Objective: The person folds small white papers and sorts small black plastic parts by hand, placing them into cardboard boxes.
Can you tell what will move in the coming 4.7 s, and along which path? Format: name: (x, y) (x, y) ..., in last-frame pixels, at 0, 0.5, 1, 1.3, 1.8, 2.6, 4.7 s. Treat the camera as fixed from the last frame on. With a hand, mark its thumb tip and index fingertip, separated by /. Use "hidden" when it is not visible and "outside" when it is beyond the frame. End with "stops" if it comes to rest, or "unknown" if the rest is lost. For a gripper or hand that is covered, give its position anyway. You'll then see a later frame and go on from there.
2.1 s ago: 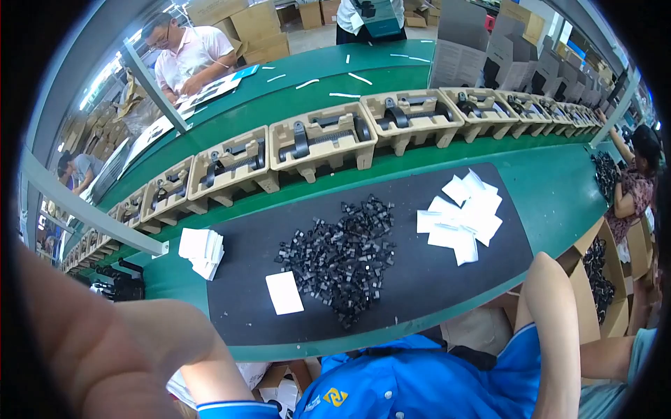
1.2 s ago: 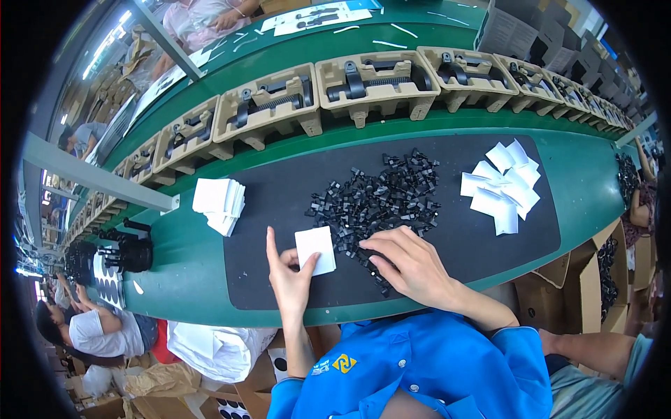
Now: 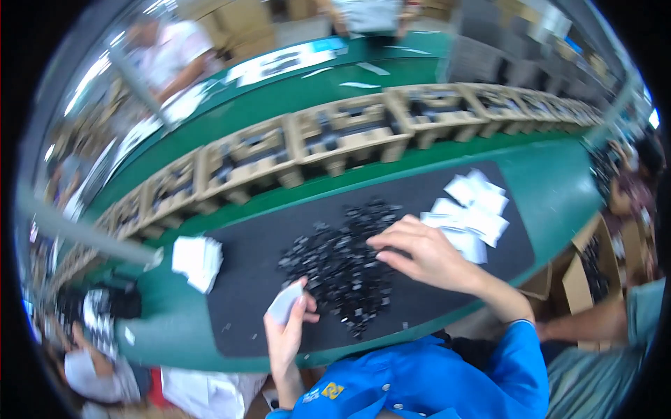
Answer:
white paper sheet: (285, 303) (238, 346) (214, 330) (223, 324) hidden hidden hidden
thick stack of white papers: (194, 257) (194, 259) (195, 265) (212, 305) (235, 326) (241, 323) hidden
left hand: (298, 299)/(298, 282) (238, 338)/(233, 325) (215, 323)/(207, 315) (229, 317)/(221, 303) (249, 337)/(219, 317) (247, 334)/(234, 322) (240, 354)/(220, 336)
right hand: (380, 259)/(371, 242) (199, 272)/(182, 228) (209, 276)/(195, 233) (220, 314)/(206, 273) (249, 319)/(248, 311) (510, 126)/(521, 102) (558, 186)/(565, 187)

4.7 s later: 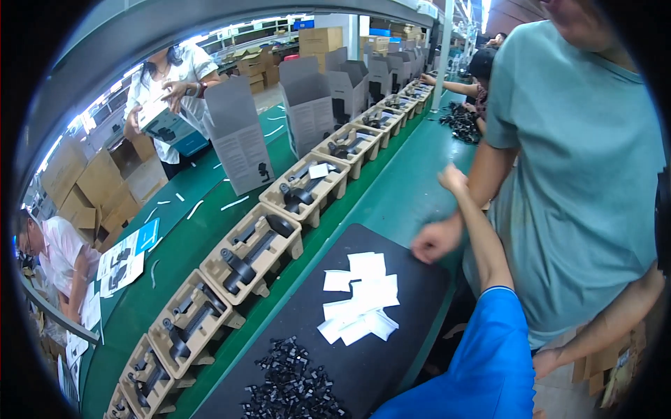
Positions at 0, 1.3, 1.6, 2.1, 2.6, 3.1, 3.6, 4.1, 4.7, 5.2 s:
right hand: (444, 178)/(452, 173) (482, 175)/(487, 178) (473, 173)/(473, 176) (432, 134)/(426, 133) (326, 160)/(332, 149) (333, 156)/(332, 156) (357, 136)/(358, 135) (470, 169)/(466, 166) (456, 171)/(453, 169) (330, 281)/(335, 278)

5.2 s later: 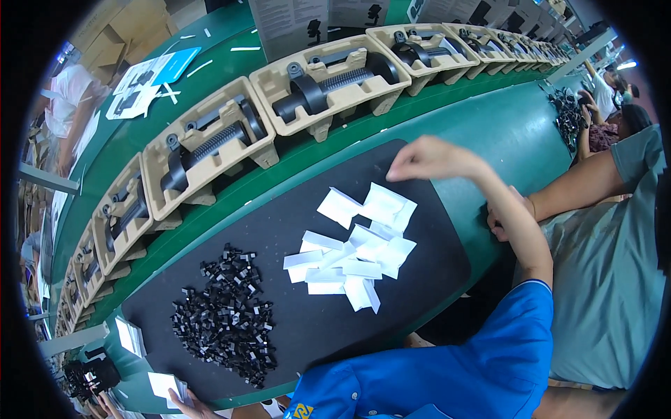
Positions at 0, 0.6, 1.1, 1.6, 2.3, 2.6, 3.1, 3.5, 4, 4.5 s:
thick stack of white papers: (167, 388) (166, 385) (167, 386) (167, 387) (166, 386) (166, 388) (160, 385) (176, 397) (176, 379) (164, 364)
folded white paper: (387, 204) (394, 155) (380, 60) (344, 75) (344, 75) (344, 75) hidden hidden hidden hidden
folded white paper: (339, 207) (339, 207) (339, 207) (337, 206) (285, 92) hidden hidden hidden hidden hidden
left hand: (177, 402)/(171, 399) (167, 396)/(162, 389) (166, 393)/(166, 387) (165, 394)/(168, 388) (166, 394)/(169, 390) (166, 393)/(169, 389) (166, 400)/(161, 391) (198, 408)/(161, 375) (182, 394)/(161, 377) (171, 376)/(158, 363)
right hand: (390, 174)/(393, 173) (390, 145)/(390, 147) (379, 60)/(390, 60) (332, 226)/(352, 206) (263, 112)/(267, 112) (281, 99)/(282, 101) (258, 235)/(235, 216) (210, 409)/(193, 407) (428, 155)/(438, 154) (525, 161)/(544, 158)

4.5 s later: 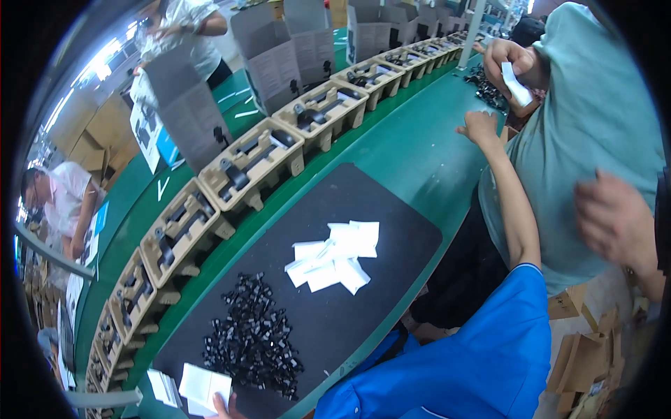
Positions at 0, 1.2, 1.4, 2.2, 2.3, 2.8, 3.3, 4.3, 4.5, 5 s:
white paper sheet: hidden (223, 378) (227, 403) outside outside outside outside outside outside outside
thick stack of white papers: (206, 389) (254, 354) (245, 377) outside outside outside outside outside stops
left hand: (213, 397)/(199, 391) (270, 373)/(216, 348) (267, 391)/(210, 372) outside outside outside outside outside outside outside
right hand: (446, 130)/(461, 120) (307, 315)/(285, 307) (279, 374)/(265, 368) outside outside outside outside (193, 399)/(175, 397) (194, 414)/outside (190, 413)/(185, 415)

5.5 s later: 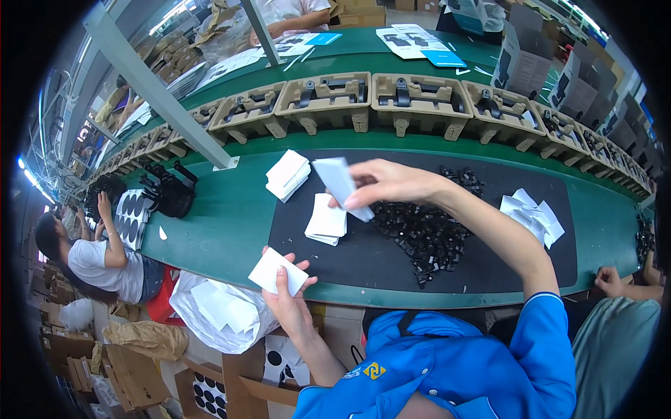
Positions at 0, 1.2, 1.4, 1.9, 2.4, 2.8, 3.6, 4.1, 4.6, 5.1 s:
white paper sheet: (277, 272) (414, 258) (411, 256) (417, 251) hidden hidden hidden hidden hidden hidden
thin stack of white papers: (342, 188) (460, 254) (459, 251) (447, 241) (409, 242) (400, 238) (395, 224) (446, 204) (446, 223) (451, 238)
open cardboard box of folded papers: hidden hidden hidden hidden hidden (575, 293) (575, 293) (575, 293) (575, 293) (535, 330)
left hand: (276, 268)/(265, 252) (416, 272)/(394, 219) (426, 270)/(395, 218) (446, 263)/(404, 220) (424, 239)/(407, 208) (413, 235)/(399, 205) (407, 226)/(392, 193) (463, 210)/(441, 175) (458, 227)/(443, 194) (465, 247)/(453, 211)
right hand: (347, 204)/(331, 197) (462, 266)/(456, 255) (464, 262)/(455, 253) (455, 257)/(454, 241) (580, 219)/(592, 189) (551, 235)/(561, 220) (636, 300)/(635, 295) (618, 311)/(614, 300) (584, 311)/(579, 304) (557, 331)/(570, 331)

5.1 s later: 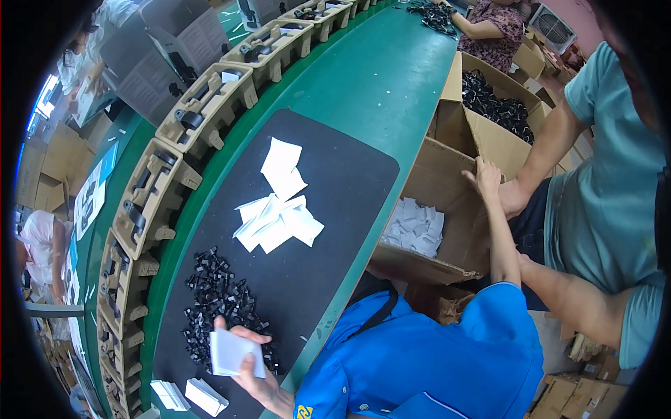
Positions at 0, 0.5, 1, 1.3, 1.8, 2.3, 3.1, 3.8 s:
thin stack of white papers: (237, 354) (419, 274) (416, 262) (419, 260) hidden hidden (356, 328) (328, 312)
open cardboard box of folded papers: (435, 215) (424, 207) (430, 200) (435, 204) hidden hidden hidden hidden
left hand: (250, 353)/(219, 319) (412, 288)/(416, 261) (410, 272)/(414, 251) (412, 264)/(412, 252) (369, 257)/(369, 248) (340, 278)/(338, 270) (361, 328)/(364, 316) (333, 301)/(318, 278)
right hand: (460, 178)/(472, 163) (419, 142)/(429, 147) (461, 143)/(465, 139) (455, 217)/(451, 218) (389, 201)/(386, 205) (365, 214)/(363, 221) (361, 261)/(357, 261) (386, 247)/(380, 247)

